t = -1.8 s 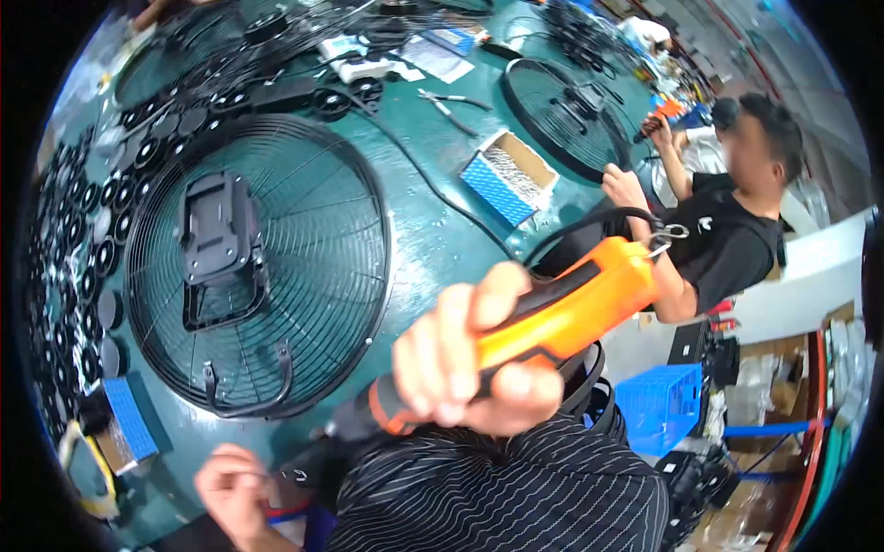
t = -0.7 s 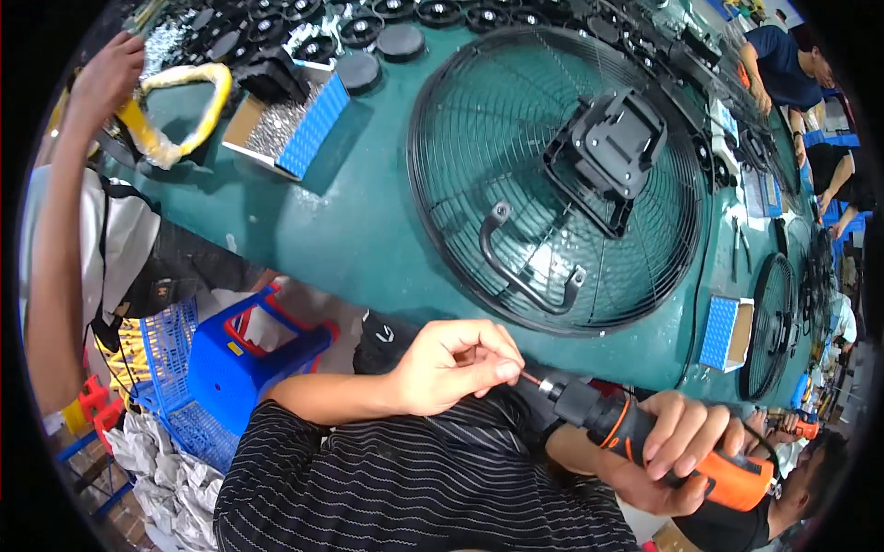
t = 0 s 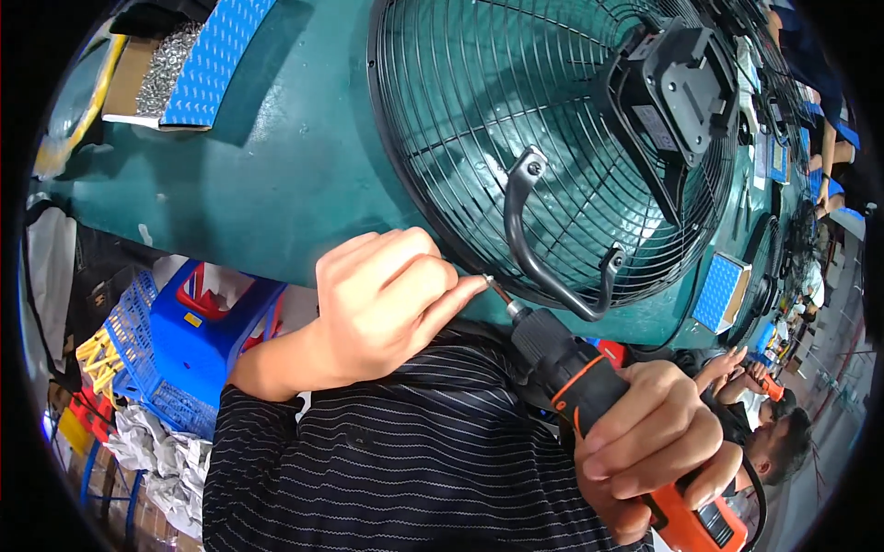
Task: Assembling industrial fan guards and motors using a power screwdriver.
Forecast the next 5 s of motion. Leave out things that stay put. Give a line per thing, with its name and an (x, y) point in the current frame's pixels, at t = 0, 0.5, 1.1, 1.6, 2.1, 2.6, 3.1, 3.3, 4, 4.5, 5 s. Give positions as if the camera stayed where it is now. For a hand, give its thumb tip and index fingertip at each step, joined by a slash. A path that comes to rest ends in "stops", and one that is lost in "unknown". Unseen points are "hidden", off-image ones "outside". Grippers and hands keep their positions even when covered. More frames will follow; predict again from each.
orange and black power screwdriver: (622, 428) (602, 394) (579, 372) (550, 362) (709, 424) (691, 437) (714, 384) (723, 367) (723, 408) (665, 459) (662, 453)
black fan guard assembly with handle: (552, 131) (545, 142) (550, 146) (553, 142) (559, 127) (588, 119) (577, 133) stops
small silver screw: (489, 279) (471, 257) hidden hidden hidden hidden hidden hidden hidden hidden hidden
small silver screw: hidden hidden hidden hidden hidden hidden hidden hidden (144, 84) (512, 385) (503, 384)
left hand: (470, 288)/(439, 286) (464, 285)/(429, 277) (468, 285)/(426, 278) (466, 291)/(427, 279) (468, 283)/(530, 241) (529, 309)/(618, 295) (163, 58)/(158, 32) (162, 99)/(154, 80) (194, 92)/(195, 68) (499, 390)/(519, 379) (491, 390)/(509, 378)
right hand: (619, 524)/(695, 490) (621, 532)/(750, 476) (604, 516)/(773, 439) (569, 528)/(677, 495) (731, 480)/(768, 444) (690, 433)/(712, 416) (721, 362)/(736, 349) (726, 346)/(741, 334) (740, 406)/(757, 378) (716, 507)/(754, 459) (706, 499)/(747, 448)

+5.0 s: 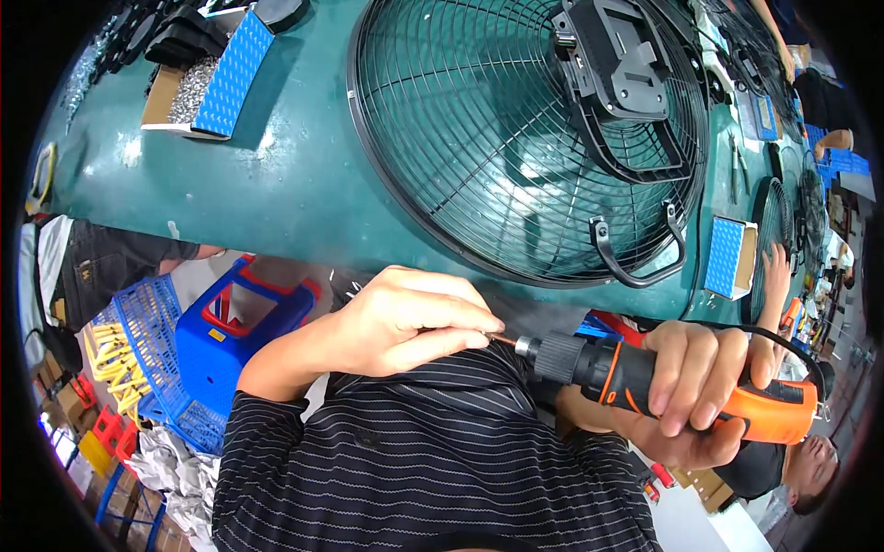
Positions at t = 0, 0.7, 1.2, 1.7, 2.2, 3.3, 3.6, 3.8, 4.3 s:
orange and black power screwdriver: (670, 385) (595, 357) (570, 324) (548, 305) (552, 313) (741, 380) (743, 306) (707, 246) (680, 235)
black fan guard assembly with handle: (528, 127) (519, 142) (524, 150) (526, 153) (528, 157) (551, 105) (546, 98) (579, 110) (579, 110)
small silver screw: (489, 335) (454, 240) (445, 228) (440, 223) (443, 227) hidden hidden hidden hidden
left hand: (479, 344)/(494, 328) (462, 278)/(408, 265) (455, 283)/(413, 257) (457, 277)/(407, 259) (449, 275)/(410, 258) (437, 237)/(380, 239) (404, 215)/(346, 211) (438, 193)/(389, 159) (557, 219)/(581, 195)
right hand: (738, 434)/(773, 360) (594, 472)/(679, 393) (593, 457)/(692, 329) (551, 416)/(677, 278) (507, 410)/(633, 332) (724, 381)/(747, 342) (729, 298)/(735, 289) (697, 234)/(716, 248) (678, 205)/(697, 215)

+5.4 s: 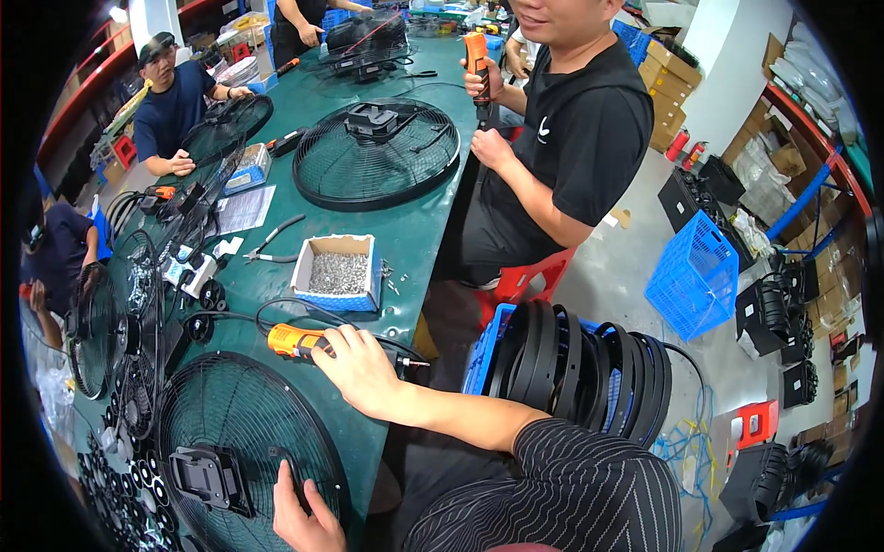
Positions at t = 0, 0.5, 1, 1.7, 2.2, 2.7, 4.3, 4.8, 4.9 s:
orange and black power screwdriver: (338, 353) (325, 334) (321, 330) (333, 342) stops
black fan guard assembly with handle: (251, 455) (231, 476) (192, 499) (149, 483) (134, 489) (124, 493) hidden hidden hidden
left hand: (305, 484)/(284, 470) (251, 506)/(233, 482) (150, 495)/(148, 490) unknown
right hand: (339, 369)/(321, 348) (337, 348)/(322, 331) (334, 351)/(323, 328) (315, 345)/(336, 280) (315, 474)/(301, 447) (317, 474)/(311, 454) (325, 477)/(324, 461) stops

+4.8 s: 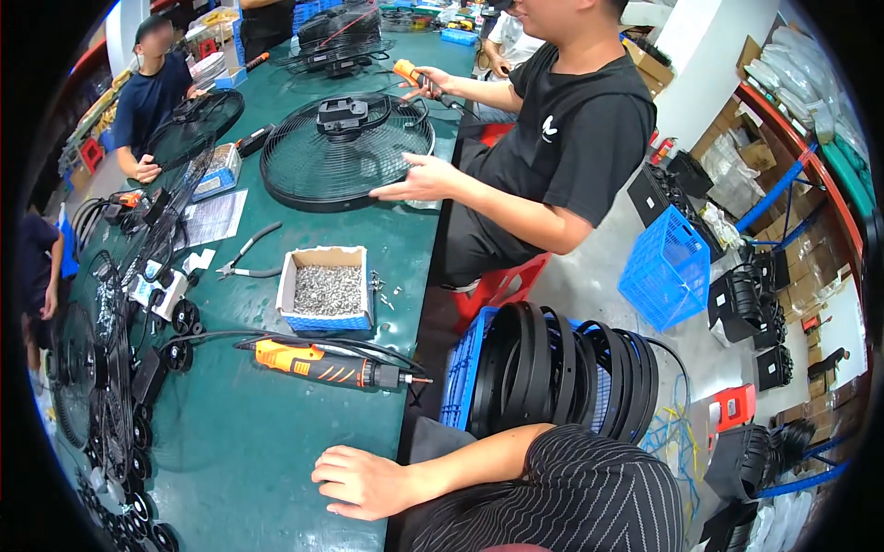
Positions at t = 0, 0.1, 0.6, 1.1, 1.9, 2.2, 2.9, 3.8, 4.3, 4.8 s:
black fan rim ring: hidden hidden hidden (567, 384) (524, 380) (524, 380) (534, 386) (569, 379) (603, 387) (500, 241)
right hand: (338, 509)/(336, 493) (335, 510)/(334, 493) (448, 451)/(443, 429) (564, 353)/(580, 331) (494, 387)/(497, 372) (511, 412)/(528, 393) (517, 407)/(536, 394) (599, 367)/(635, 354) (774, 256)/(746, 290) (638, 262)/(638, 315)

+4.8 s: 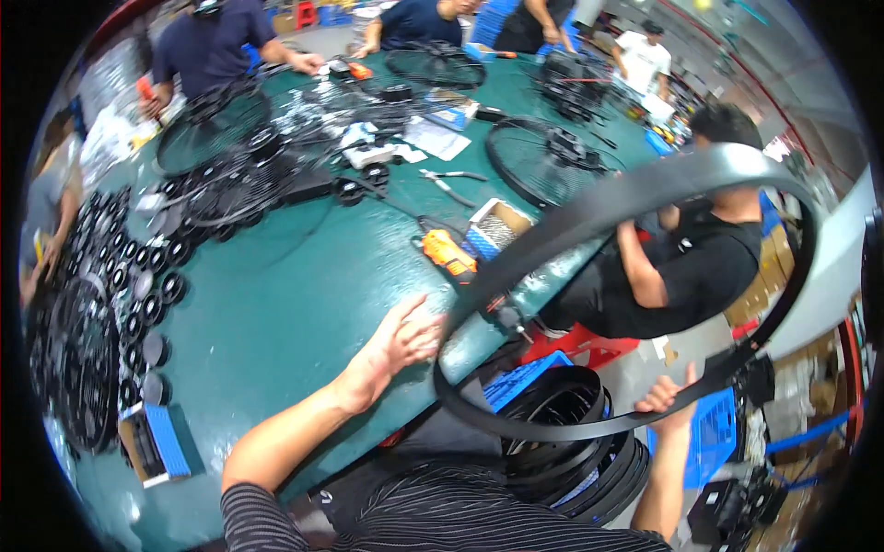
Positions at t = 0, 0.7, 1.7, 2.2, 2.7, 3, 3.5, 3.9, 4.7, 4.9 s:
black fan rim ring: (624, 293) (284, 366) (278, 367) (248, 366) (222, 279) (225, 267) (285, 300) (296, 326) (317, 379) (312, 376)
left hand: (370, 350)/(419, 292) (189, 464)/(195, 435) (176, 451)/(197, 431) (137, 298)/(155, 282) (131, 342)/(133, 332) (219, 382)/(184, 352) (310, 465)/(194, 411) (304, 508)/(190, 455) (249, 490)/(210, 453) (245, 476)/(214, 447)
right hand: (697, 363)/(679, 396) (462, 300)/(444, 326) (465, 282)/(443, 313) (453, 171)/(433, 176) (407, 367)/(362, 342) (395, 354)/(383, 336) (454, 365)/(431, 346) (473, 374)/(446, 344) (418, 339)/(439, 306) (413, 318)/(410, 288)

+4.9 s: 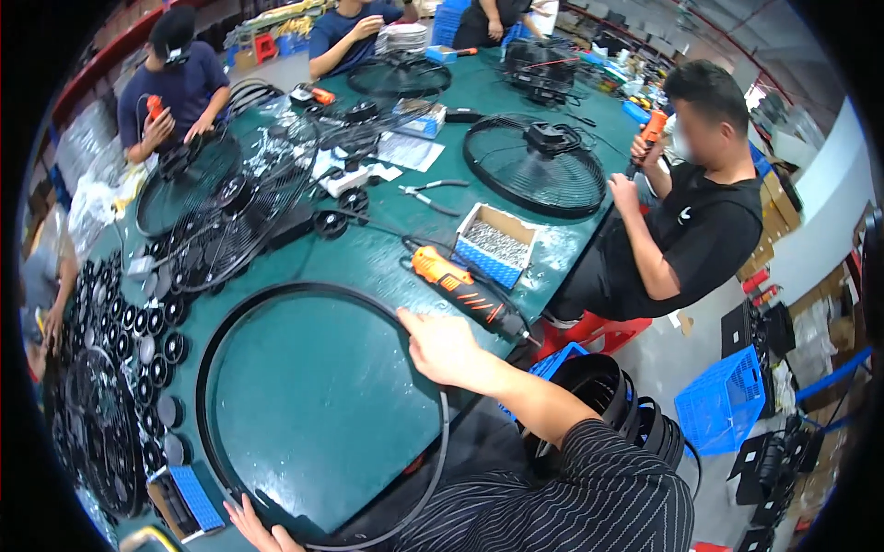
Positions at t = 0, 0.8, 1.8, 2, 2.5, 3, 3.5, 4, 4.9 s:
black fan rim ring: (323, 417) (305, 418) (299, 424) (304, 421) (306, 415) (309, 408) (313, 396) (315, 404) outside
black wire fan grille with motor: (238, 214) (238, 214) (238, 214) (238, 214) (238, 214) (231, 224) (238, 208) (236, 183) (136, 355)
left hand: (276, 522)/(241, 498) (283, 509)/(247, 485) (271, 506)/(229, 485) (245, 474)/(198, 453) (286, 299)/(247, 244) (281, 255)/(263, 235) (275, 239)/(271, 223) (212, 212)/(209, 195) outside
right hand: (415, 341)/(407, 312) (411, 323)/(398, 297) (403, 329)/(399, 302) (404, 327)/(402, 301) (407, 326)/(406, 301) (404, 339)/(406, 319) (402, 336)/(402, 316) (399, 336)/(400, 318) (207, 385)/(191, 223)

